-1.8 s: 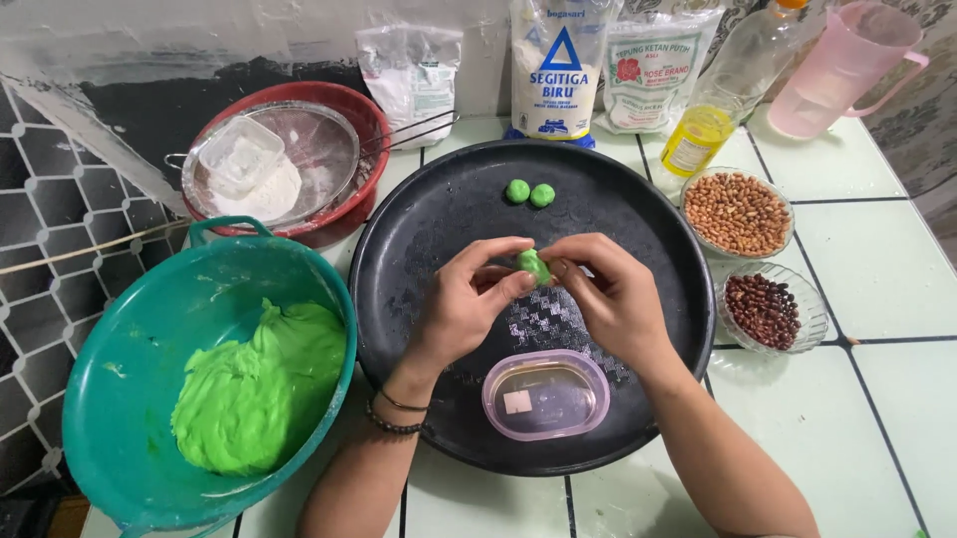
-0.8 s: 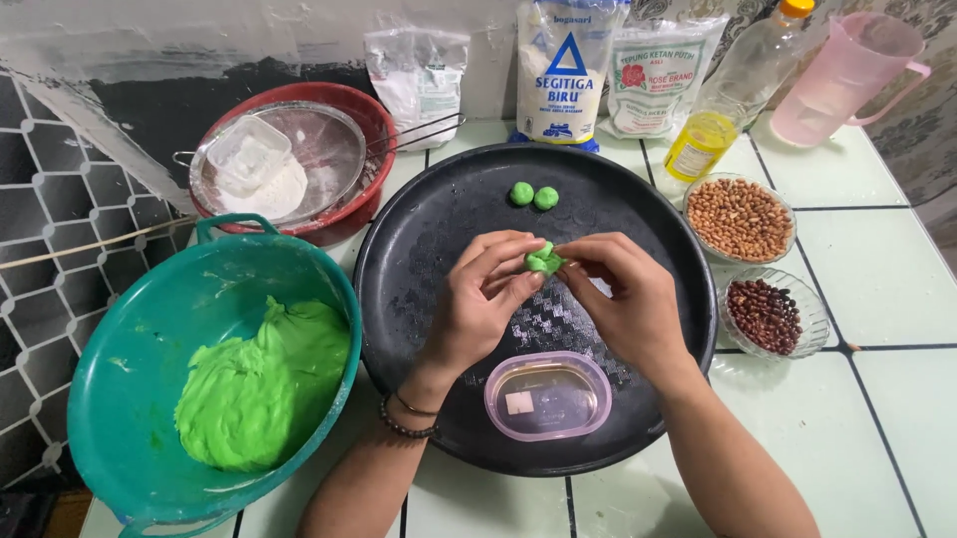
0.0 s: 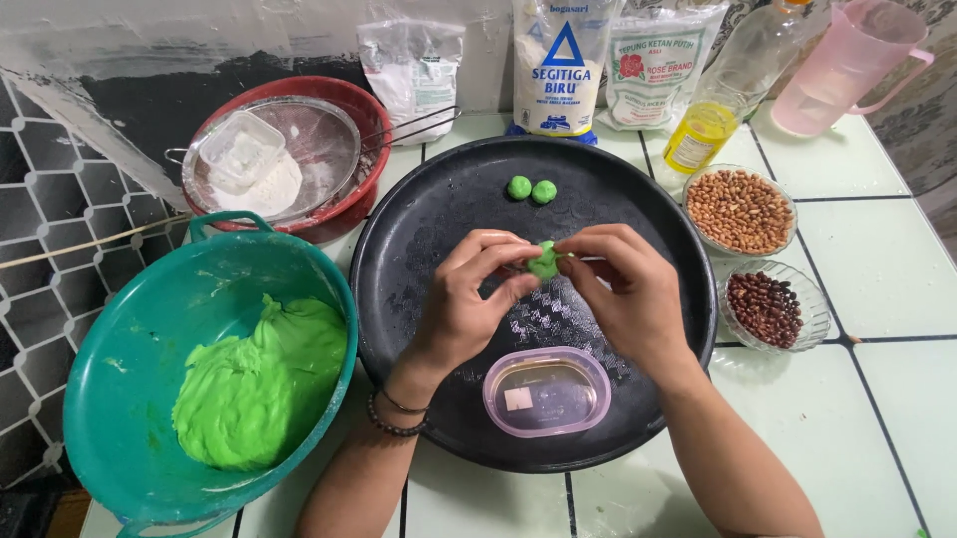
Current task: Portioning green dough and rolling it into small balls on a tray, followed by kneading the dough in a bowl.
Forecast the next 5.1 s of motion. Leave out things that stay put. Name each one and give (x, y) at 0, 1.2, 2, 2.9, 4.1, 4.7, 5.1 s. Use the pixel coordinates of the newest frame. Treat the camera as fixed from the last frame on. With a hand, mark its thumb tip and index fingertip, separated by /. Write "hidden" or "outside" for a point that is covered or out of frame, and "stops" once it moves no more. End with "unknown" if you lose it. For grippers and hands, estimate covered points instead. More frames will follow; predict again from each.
left hand: (539, 276)/(539, 250) (515, 253)/(522, 244) (535, 275)/(537, 239) (542, 277)/(541, 237) (542, 277)/(548, 244) (545, 282)/(541, 230) (541, 278)/(541, 244)

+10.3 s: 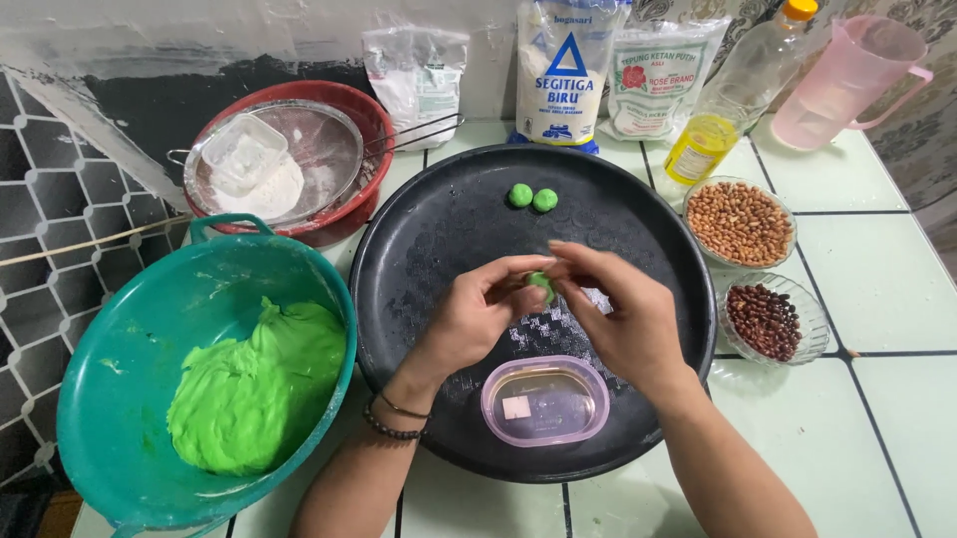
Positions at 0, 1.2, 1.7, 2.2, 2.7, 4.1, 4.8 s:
small green dough ball: (540, 285) (541, 276) (552, 275) (550, 276) (543, 273) (492, 292) hidden
left hand: (549, 293)/(554, 258) (534, 268)/(545, 243) (551, 286)/(557, 244) (545, 280)/(558, 249) (541, 276)/(547, 248) (468, 239)/(514, 229) (452, 262)/(525, 221)
right hand: (560, 280)/(555, 246) (558, 279)/(555, 258) (574, 275)/(563, 254) (567, 277)/(560, 261) (562, 280)/(555, 269) (544, 300)/(524, 267) (507, 356)/(505, 263)

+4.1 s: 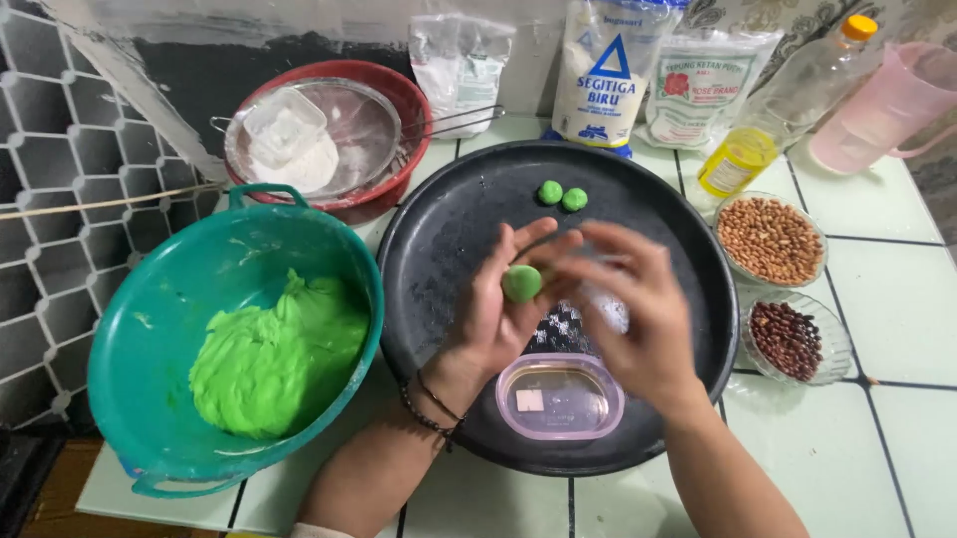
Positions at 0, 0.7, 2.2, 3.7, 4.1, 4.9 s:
small green dough ball: (522, 282) hidden hidden hidden hidden (545, 321)
left hand: (504, 228)/(549, 222) (487, 249)/(560, 216) (499, 199)/(573, 193) (459, 250)/(531, 225) (456, 236)/(531, 213) (502, 254)/(566, 237)
right hand: (579, 293)/(564, 258) (538, 345)/(543, 253) (519, 253)/(523, 196) (479, 361)/(465, 300) (504, 346)/(495, 293) (520, 312)/(513, 265)

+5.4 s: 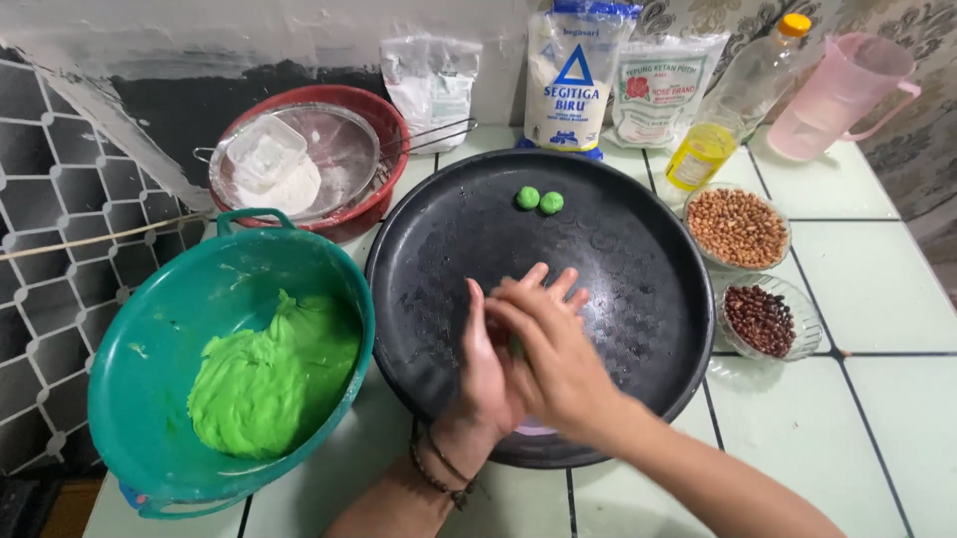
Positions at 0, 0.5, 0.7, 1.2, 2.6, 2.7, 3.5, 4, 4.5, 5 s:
small green dough ball: (517, 345) (529, 336) (533, 332) hidden hidden hidden (503, 290) hidden hidden hidden
left hand: (469, 285)/(550, 261) (439, 265)/(510, 234) (494, 273)/(555, 254) (452, 273)/(518, 234) (483, 256)/(540, 239) (451, 234)/(523, 219) (437, 237)/(504, 213) (508, 245)/(574, 231) (470, 253)/(526, 220) (436, 243)/(515, 209)
right hand: (506, 341)/(492, 306) (508, 378)/(476, 333) (510, 326)/(502, 293) (492, 355)/(470, 315) (516, 255)/(490, 239) (497, 295)/(470, 267) (496, 295)/(486, 263) (524, 274)/(520, 229) (482, 323)/(469, 285) (482, 313)/(476, 262)

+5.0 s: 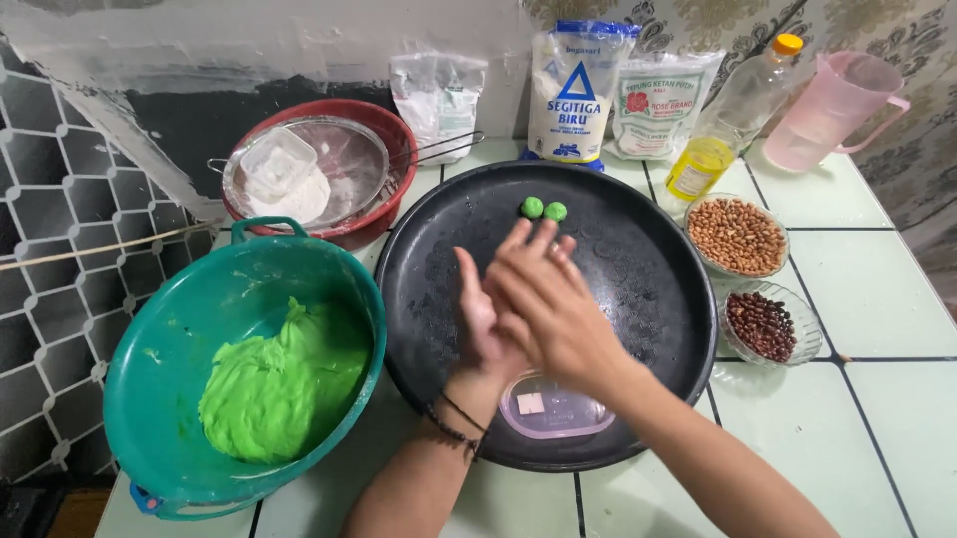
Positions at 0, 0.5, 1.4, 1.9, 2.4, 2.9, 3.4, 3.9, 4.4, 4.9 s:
small green dough ball: hidden hidden hidden (529, 277) (530, 312) (538, 304) (561, 336) (558, 345) hidden hidden
left hand: (450, 249)/(526, 217) (500, 261)/(561, 237) (447, 241)/(516, 210) (491, 237)/(554, 216) (479, 255)/(548, 228) (469, 239)/(543, 203) (489, 260)/(562, 218) (496, 253)/(582, 221) (483, 259)/(550, 231) (462, 250)/(515, 234)
right hand: (496, 316)/(490, 267) (513, 292)/(508, 262) (488, 304)/(469, 268) (503, 276)/(507, 209) (505, 330)/(507, 252) (567, 321)/(577, 273) (624, 355)/(633, 243) (616, 288)/(553, 253) (514, 351)/(491, 296) (505, 310)/(488, 271)

